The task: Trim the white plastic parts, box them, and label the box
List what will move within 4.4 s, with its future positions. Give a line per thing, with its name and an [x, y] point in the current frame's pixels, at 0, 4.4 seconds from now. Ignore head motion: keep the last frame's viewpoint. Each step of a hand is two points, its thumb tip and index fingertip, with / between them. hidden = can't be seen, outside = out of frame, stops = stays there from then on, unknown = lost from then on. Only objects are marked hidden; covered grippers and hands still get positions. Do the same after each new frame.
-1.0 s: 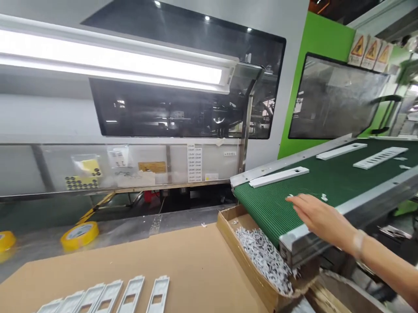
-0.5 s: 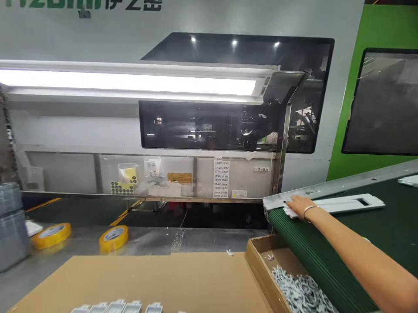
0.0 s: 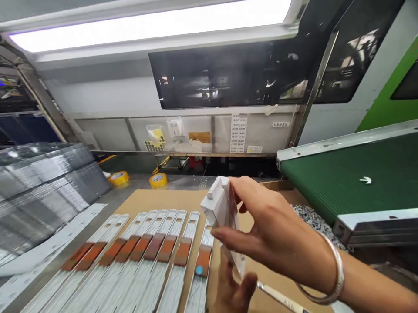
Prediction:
long white plastic part: [224, 219] outside
trimming knife with pale handle: [283, 299] outside
left hand: [247, 271]/[237, 242] outside/[163, 291]
right hand: [221, 220]/[226, 199] outside

